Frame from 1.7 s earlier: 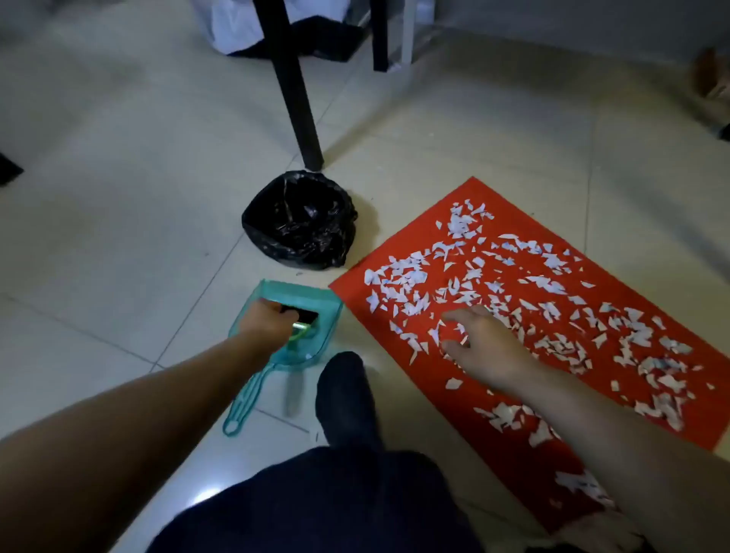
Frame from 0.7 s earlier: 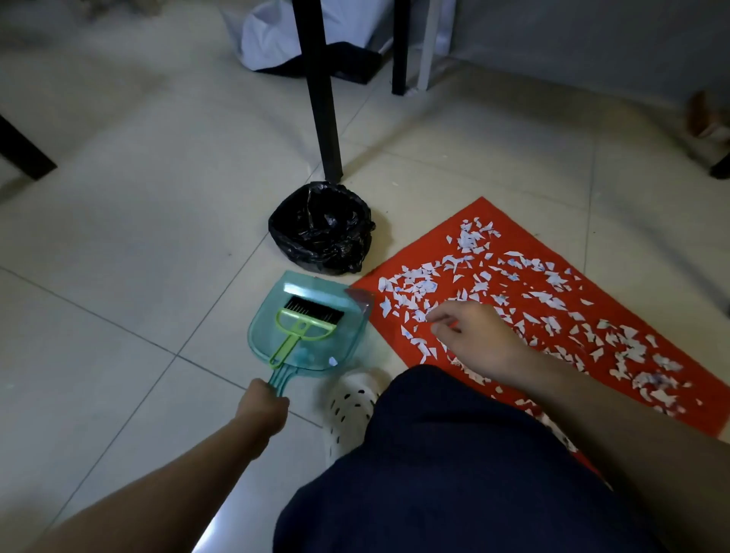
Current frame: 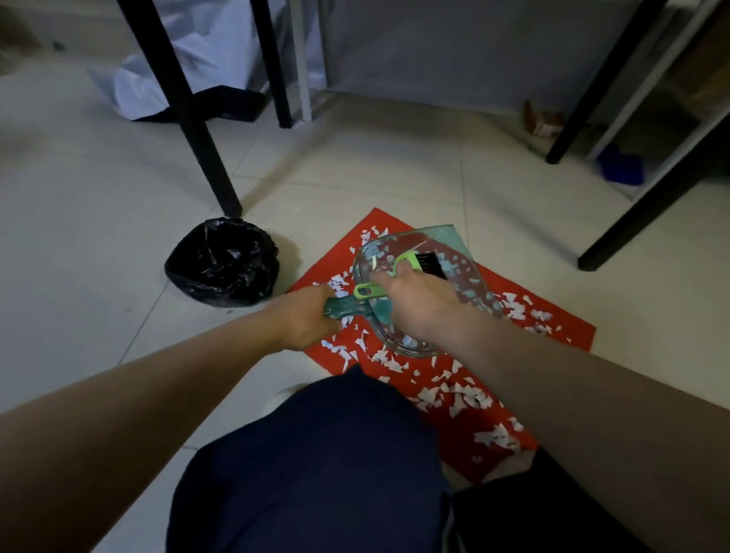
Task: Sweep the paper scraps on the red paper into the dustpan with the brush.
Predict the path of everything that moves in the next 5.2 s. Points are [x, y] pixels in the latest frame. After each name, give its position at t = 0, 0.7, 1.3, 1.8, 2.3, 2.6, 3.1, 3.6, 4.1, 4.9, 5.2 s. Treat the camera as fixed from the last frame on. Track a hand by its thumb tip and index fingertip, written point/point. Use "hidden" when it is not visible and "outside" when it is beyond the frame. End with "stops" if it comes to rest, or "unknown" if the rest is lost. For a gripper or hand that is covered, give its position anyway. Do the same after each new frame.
translucent teal dustpan: [424, 285] [387, 253] [489, 254] [470, 272] [484, 285] [483, 296] [474, 301] [475, 304] [471, 304] stops
small green hand brush: [411, 265] [498, 257] [557, 318] [547, 374] [549, 385] [573, 392] [541, 381] [520, 379] [523, 371] [546, 387] [521, 374]
white paper scraps: [439, 363] [439, 363] [439, 363] [439, 363] [439, 363] [439, 363] [443, 327] stops
left hand: [343, 323]/[340, 315] [351, 295]/[341, 298] [455, 272]/[438, 280] [445, 308]/[433, 316] [465, 318]/[459, 325] [464, 329]/[461, 333] [458, 335]/[453, 341] [460, 338]/[457, 343] stops
right hand: [410, 302]/[373, 266] [519, 222]/[515, 218] [613, 289]/[609, 285] [568, 334]/[560, 349] [571, 348]/[565, 344] [584, 355]/[585, 355] [558, 349]/[552, 343] [539, 351]/[533, 347] [538, 345]/[531, 341] [558, 354]/[552, 352] [541, 347]/[534, 344]

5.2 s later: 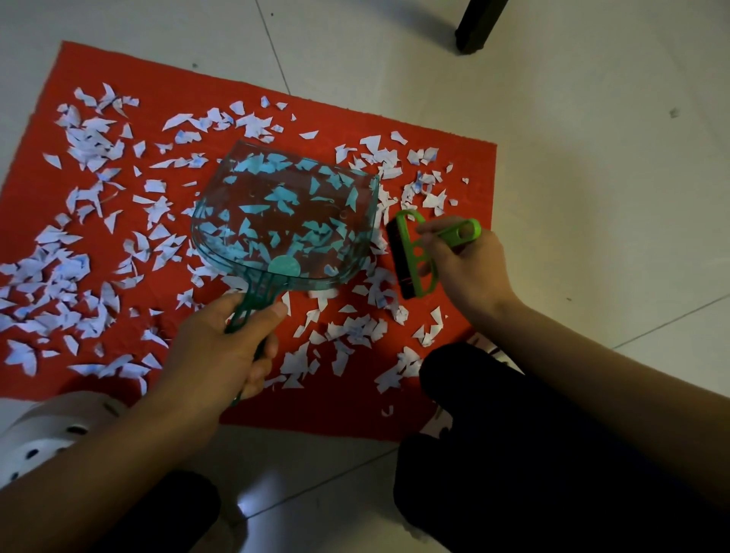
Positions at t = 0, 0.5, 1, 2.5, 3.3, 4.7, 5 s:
translucent teal dustpan: [284, 219] [278, 235] [272, 239] [290, 242] [287, 239] [280, 237] [278, 238]
small green hand brush: [416, 251] [462, 309] [460, 297] [463, 340] [465, 345] [406, 342] [423, 344]
left hand: [281, 302]/[281, 307] [275, 318]/[274, 330] [269, 322]/[268, 333] [289, 323]/[282, 338] [288, 319]/[286, 333] [282, 315]/[279, 328] [281, 318]/[279, 330]
right hand: [429, 231]/[418, 228] [464, 291]/[456, 293] [462, 277]/[452, 278] [472, 326]/[468, 336] [450, 370]/[454, 365] [412, 341]/[405, 342] [419, 344]/[414, 348]

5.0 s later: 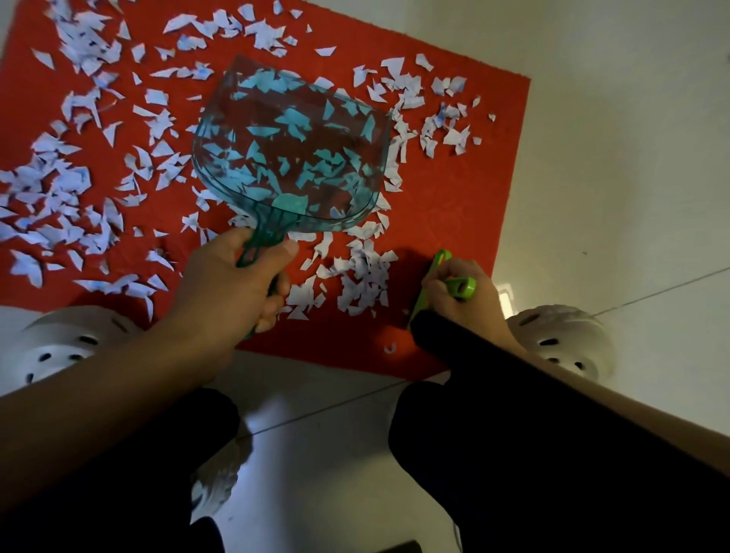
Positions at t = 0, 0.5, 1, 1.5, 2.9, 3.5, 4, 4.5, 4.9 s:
translucent teal dustpan: [292, 148] [282, 145] [275, 145] [277, 144] [247, 140] [237, 137] [220, 131] [227, 133] [235, 125]
small green hand brush: [435, 280] [438, 273] [457, 286] [441, 279] [390, 344] [357, 316] [349, 298] [371, 251] [429, 216]
white paper scraps: [279, 179] [275, 178] [274, 180] [275, 179] [271, 181] [267, 180] [264, 180] [265, 179] [269, 176]
left hand: [293, 237]/[290, 249] [285, 234]/[285, 237] [280, 232]/[279, 236] [281, 232]/[281, 241] [265, 226]/[266, 233] [259, 224]/[260, 229] [247, 218]/[249, 226] [252, 219]/[254, 229] [259, 214]/[260, 224]
right hand: [430, 280]/[425, 283] [437, 267]/[427, 269] [449, 300]/[447, 304] [442, 278]/[434, 282] [394, 340]/[373, 336] [369, 314]/[346, 305] [359, 292]/[337, 284] [392, 239]/[368, 232] [454, 190]/[435, 183]

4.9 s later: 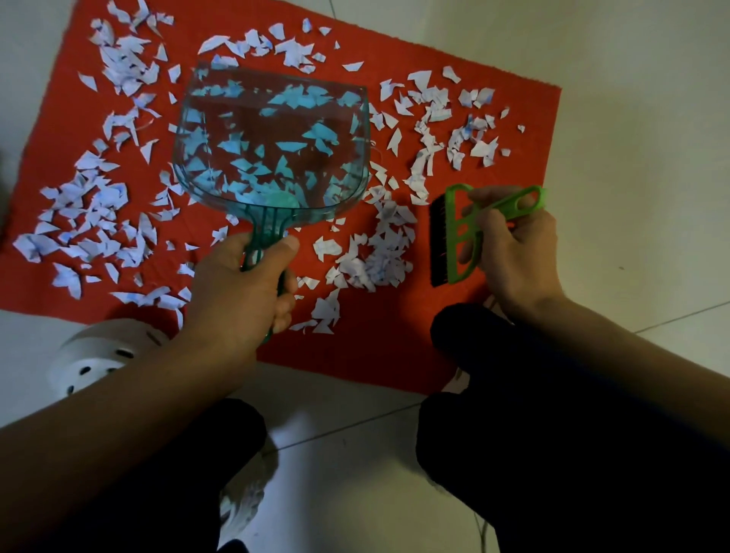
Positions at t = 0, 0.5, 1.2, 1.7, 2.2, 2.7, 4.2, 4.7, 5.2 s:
translucent teal dustpan: [271, 146] [277, 135] [281, 143] [303, 138] [300, 142] [301, 144] [332, 100] [327, 95] [318, 97]
small green hand brush: [461, 233] [434, 191] [426, 208] [521, 170] [480, 164] [437, 177] [557, 126] [535, 125] [506, 125]
white paper scraps: [300, 194] [303, 191] [305, 189] [304, 191] [306, 190] [307, 188] [304, 188] [305, 184] [308, 180]
left hand: [292, 233]/[292, 242] [295, 222]/[296, 236] [297, 231]/[300, 235] [314, 227]/[314, 235] [312, 230]/[313, 240] [313, 231]/[312, 234] [336, 192]/[335, 202] [333, 184]/[332, 195] [324, 185]/[326, 197]
right hand: [488, 207]/[467, 200] [438, 172]/[426, 177] [440, 189]/[429, 185] [530, 151]/[522, 147] [502, 140]/[490, 133] [459, 147]/[446, 149] [587, 96]/[579, 95] [564, 85]/[555, 91] [539, 92]/[522, 93]

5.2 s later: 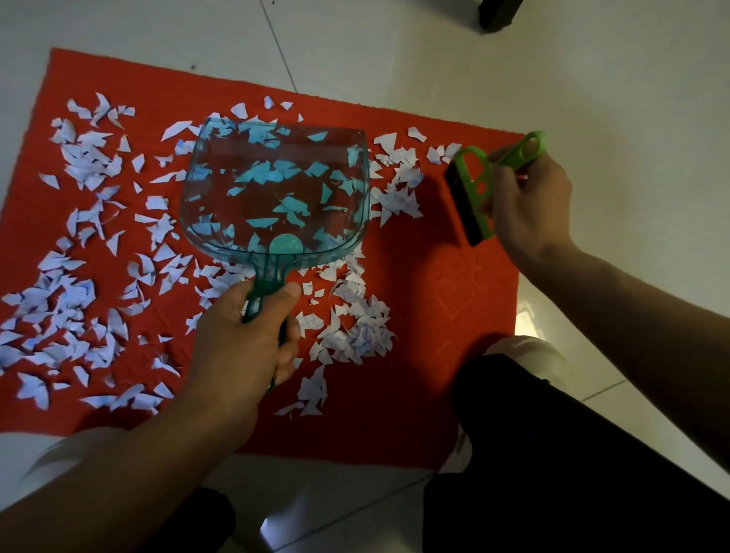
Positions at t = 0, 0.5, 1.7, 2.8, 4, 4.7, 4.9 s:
small green hand brush: [474, 192] [462, 195] [489, 180] [481, 172] [424, 187] [438, 195] [448, 190]
right hand: [502, 161]/[487, 159] [491, 166]/[475, 169] [511, 166]/[502, 165] [505, 144]/[492, 144] [448, 154]/[436, 155] [463, 158]/[448, 162] [467, 163]/[459, 160]

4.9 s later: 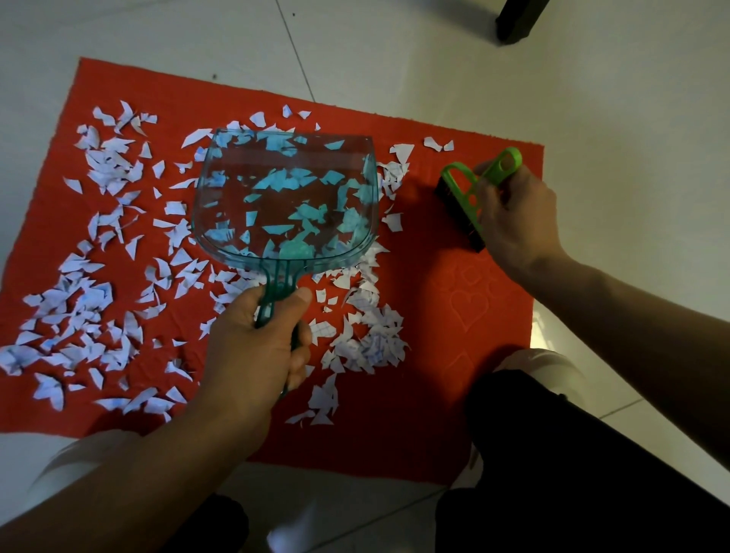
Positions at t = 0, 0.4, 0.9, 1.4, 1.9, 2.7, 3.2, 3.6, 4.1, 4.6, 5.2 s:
translucent teal dustpan: [285, 204] [283, 202] [273, 203] [263, 205] [254, 203] [243, 204] [240, 206] [225, 201] [217, 195] [202, 229] [143, 244]
small green hand brush: [465, 200] [459, 193] [466, 135] [460, 136] [435, 157] [401, 193] [401, 189] [416, 175] [381, 193] [392, 189] [378, 150]
left hand: [303, 287]/[306, 293] [301, 286]/[305, 292] [291, 287]/[294, 296] [284, 288]/[286, 298] [278, 288]/[281, 299] [271, 288]/[276, 295] [268, 290]/[275, 298] [249, 284]/[259, 301] [232, 288]/[251, 282] [233, 316]/[235, 353] [202, 327]/[199, 376]
right hand: [485, 173]/[477, 170] [484, 161]/[473, 162] [477, 120]/[476, 125] [478, 125]/[471, 117] [456, 129]/[448, 128] [414, 175]/[407, 171] [407, 169]/[406, 170] [433, 149]/[426, 145] [399, 169]/[389, 164] [409, 170]/[400, 164] [391, 139]/[385, 133]

